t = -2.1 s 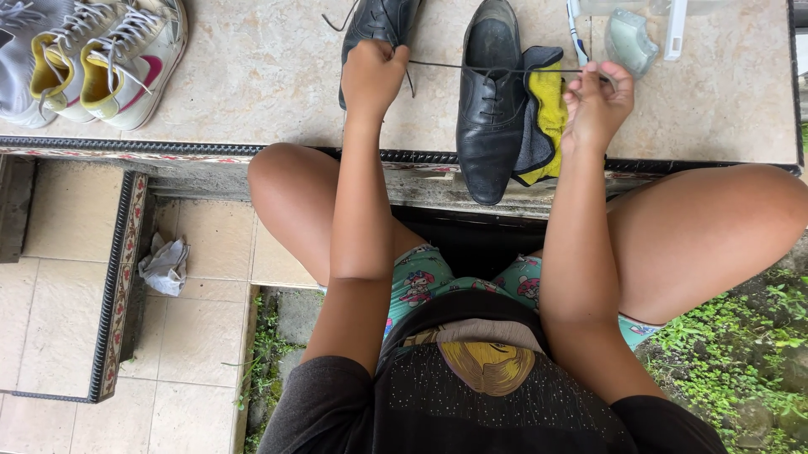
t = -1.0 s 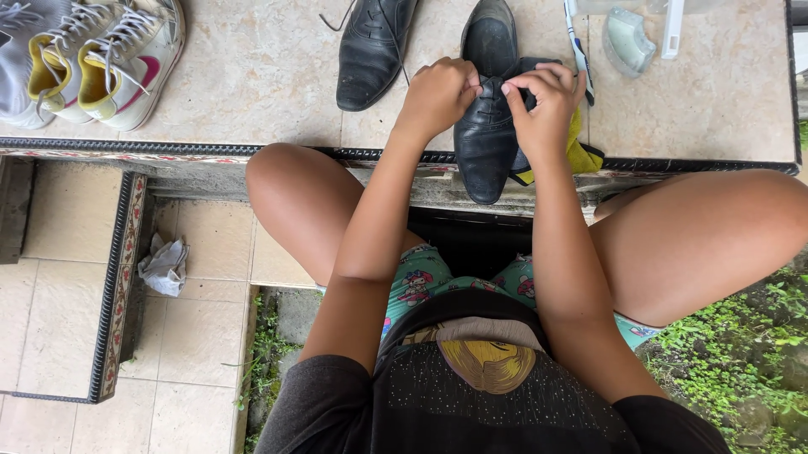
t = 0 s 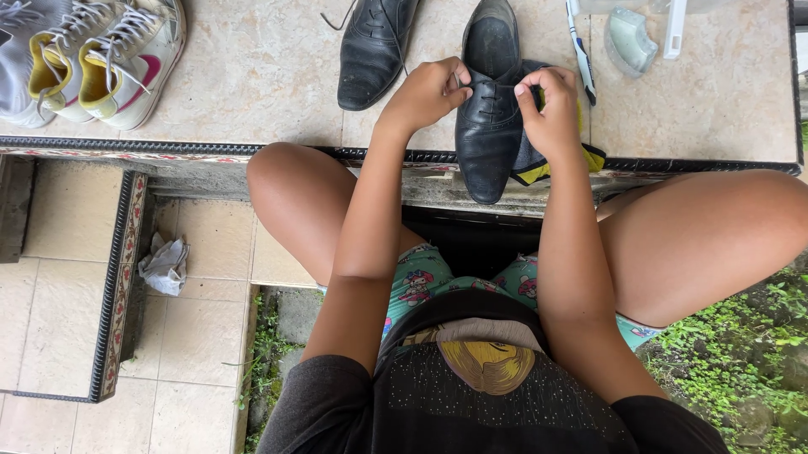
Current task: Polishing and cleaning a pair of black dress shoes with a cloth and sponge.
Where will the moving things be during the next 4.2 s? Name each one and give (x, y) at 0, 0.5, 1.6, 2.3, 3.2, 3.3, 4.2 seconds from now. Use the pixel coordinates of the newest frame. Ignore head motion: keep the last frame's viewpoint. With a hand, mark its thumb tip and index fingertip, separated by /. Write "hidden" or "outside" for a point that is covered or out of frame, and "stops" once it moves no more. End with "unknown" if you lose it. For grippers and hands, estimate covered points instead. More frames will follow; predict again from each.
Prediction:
left hand: (463, 95)/(464, 87) (440, 64)/(451, 58) (487, 86)/(488, 80) (485, 78)/(482, 75) (481, 89)/(484, 101) (488, 95)/(482, 101) (395, 40)/(370, 20)
right hand: (520, 91)/(524, 88) (570, 81)/(564, 72) (499, 86)/(500, 84) (498, 90)/(502, 84) (508, 83)/(508, 88) (507, 87)/(507, 87) (625, 67)/(622, 54)

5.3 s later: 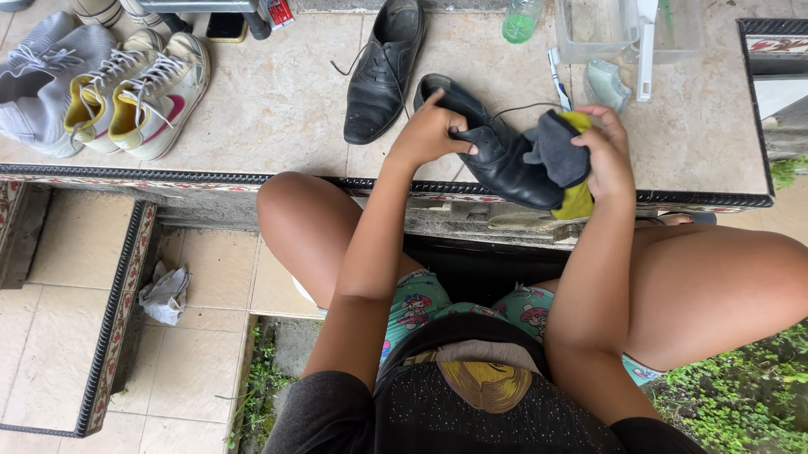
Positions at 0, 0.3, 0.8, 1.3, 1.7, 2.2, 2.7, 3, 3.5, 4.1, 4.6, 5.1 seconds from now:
black leather dress shoe: (492, 146) (492, 145) (490, 154) (493, 146) (493, 110) (484, 116) (478, 128) (479, 123) (481, 134) (494, 139) (486, 129) (486, 134)
yellow and grey cloth: (562, 158) (571, 139) (585, 117) (667, 105) (641, 116) (520, 146) (503, 153) (484, 174) (500, 162) (511, 158) (496, 174) (478, 183)
left hand: (471, 154)/(459, 142) (478, 103)/(470, 147) (477, 146)/(464, 152) (472, 123)/(461, 141) (454, 99)/(459, 106) (462, 98)/(464, 109) (455, 106)/(459, 121) (454, 101)/(455, 116) (471, 128)/(480, 138) (485, 126)/(499, 140) (476, 116)/(474, 140) (461, 99)/(469, 124)
right hand: (575, 139)/(581, 106) (603, 113)/(618, 84) (631, 117)/(620, 98) (702, 118)/(688, 96) (672, 113)/(663, 96) (501, 145)/(508, 117) (498, 142)/(506, 120) (448, 169)/(460, 146) (496, 135)/(505, 123) (499, 143)/(507, 129) (494, 159)/(503, 132) (476, 173)/(456, 153)

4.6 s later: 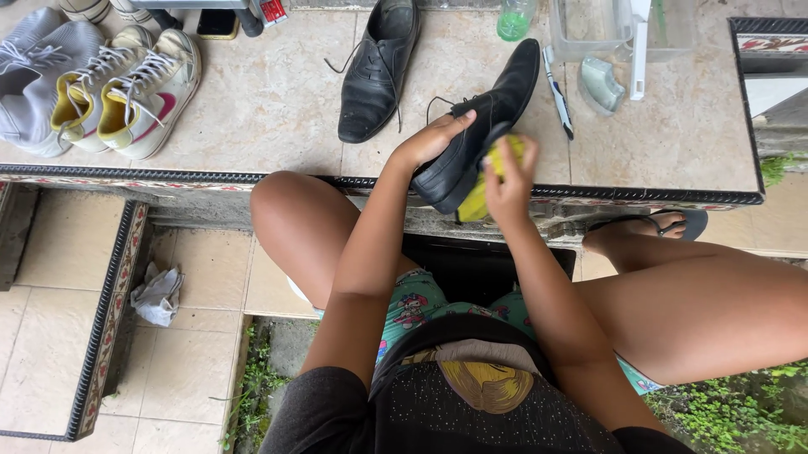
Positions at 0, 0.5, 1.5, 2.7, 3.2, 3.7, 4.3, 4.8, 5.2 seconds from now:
yellow and grey cloth: (490, 174) (470, 183) (513, 174) (519, 154) (498, 156) (466, 171) (472, 177) (494, 166) (496, 178)
left hand: (470, 116)/(467, 140) (454, 98)/(463, 124) (487, 134)/(463, 159) (468, 99)/(480, 145) (462, 98)/(483, 138) (436, 93)/(456, 129) (433, 82)/(467, 133) (459, 99)/(474, 112) (456, 100)/(469, 116)
right hand: (487, 159)/(497, 132) (470, 173)/(450, 152) (524, 155)/(513, 127) (519, 138)/(497, 113) (497, 146)/(466, 128) (445, 163)/(452, 157) (447, 144)/(462, 165) (474, 114)/(479, 125) (468, 129)/(474, 139)

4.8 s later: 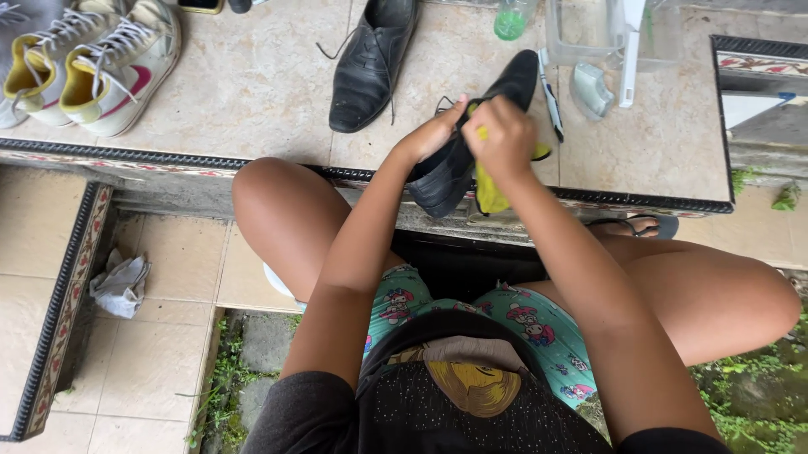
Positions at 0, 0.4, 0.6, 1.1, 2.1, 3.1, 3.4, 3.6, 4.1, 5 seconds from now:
black leather dress shoe: (470, 136) (471, 135) (470, 130) (465, 133) (471, 124) (456, 98) (464, 95) (468, 94) (484, 116) (475, 124)
yellow and grey cloth: (494, 166) (494, 178) (486, 174) (478, 170) (485, 179) (523, 161) stops
white and dark toothbrush: (550, 97) (550, 97) (550, 97) (550, 97) (550, 97) (543, 87) (547, 88) (549, 89) (549, 105) (565, 58)
left hand: (461, 96)/(474, 110) (458, 97)/(468, 114) (463, 94)/(474, 113) (456, 95)/(473, 114) (461, 91)/(472, 114) (419, 73)/(448, 85) (420, 77)/(449, 83) (424, 73)/(459, 99) (454, 103)/(474, 129) (440, 96)/(459, 125)
right hand: (478, 112)/(482, 123) (472, 127)/(477, 137) (465, 131)/(473, 140) (475, 117)/(480, 125) (465, 138)/(477, 149) (550, 113)/(555, 104) (562, 110)/(564, 111) (563, 121)/(567, 125) (554, 121)/(560, 123) (589, 76)/(600, 68)

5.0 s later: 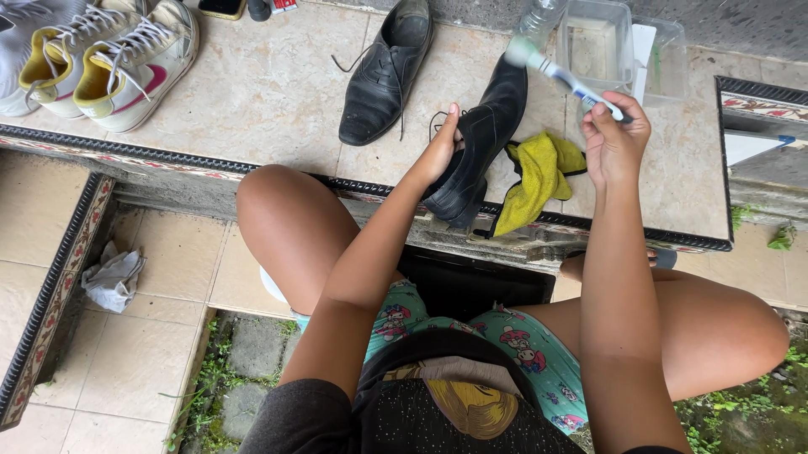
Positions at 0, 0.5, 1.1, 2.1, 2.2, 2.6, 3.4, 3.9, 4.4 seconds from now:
black leather dress shoe: (481, 140) (480, 135) (482, 134) (480, 137) (477, 141) (469, 141) (482, 142) (490, 120) (488, 122)
yellow and grey cloth: (535, 179) (535, 179) (535, 179) (535, 179) (535, 179) (535, 179) (545, 133) (525, 75) (512, 85)
white and dark toothbrush: (572, 83) (536, 128) (529, 139) (507, 165) (524, 143) (571, 132) (565, 129) stops
left hand: (448, 111)/(466, 140) (450, 103)/(458, 135) (449, 106)/(470, 134) (446, 110)/(466, 136) (441, 114)/(462, 139) (439, 122)/(472, 141) (478, 111)/(473, 136) (489, 112)/(497, 144) (476, 111)/(487, 146)
right hand: (595, 102)/(606, 95) (565, 114)/(572, 116) (565, 120)/(571, 120) (533, 142)/(542, 139) (558, 130)/(566, 128) (594, 147)/(592, 149) (519, 145)/(541, 116) (499, 118)/(507, 106) (485, 133)/(492, 115)

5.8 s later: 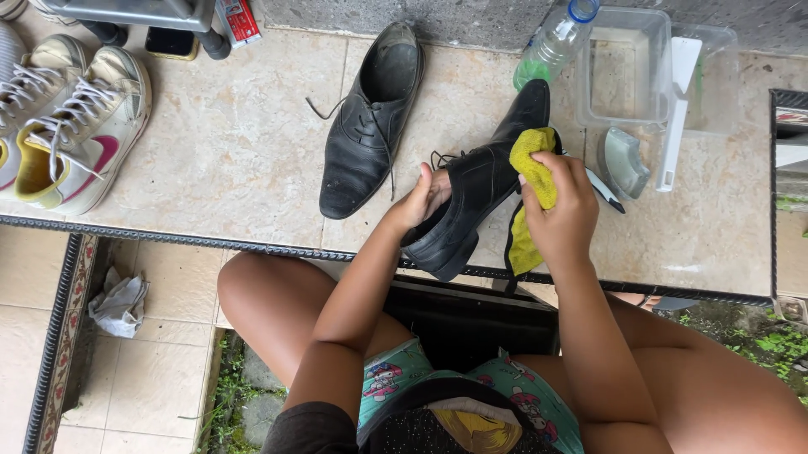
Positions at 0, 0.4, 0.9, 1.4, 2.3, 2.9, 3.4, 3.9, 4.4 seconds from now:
yellow and grey cloth: (533, 187) (492, 203) (445, 228) (454, 237) (480, 215) (464, 230) (462, 232) (434, 252) (427, 250)
right hand: (527, 177)/(534, 156) (483, 203)/(481, 184) (437, 252)/(422, 241) (451, 260)/(434, 240) (476, 227)/(466, 211) (456, 236)/(448, 219) (456, 241)/(446, 226) (428, 271)/(417, 253) (423, 279)/(403, 260)

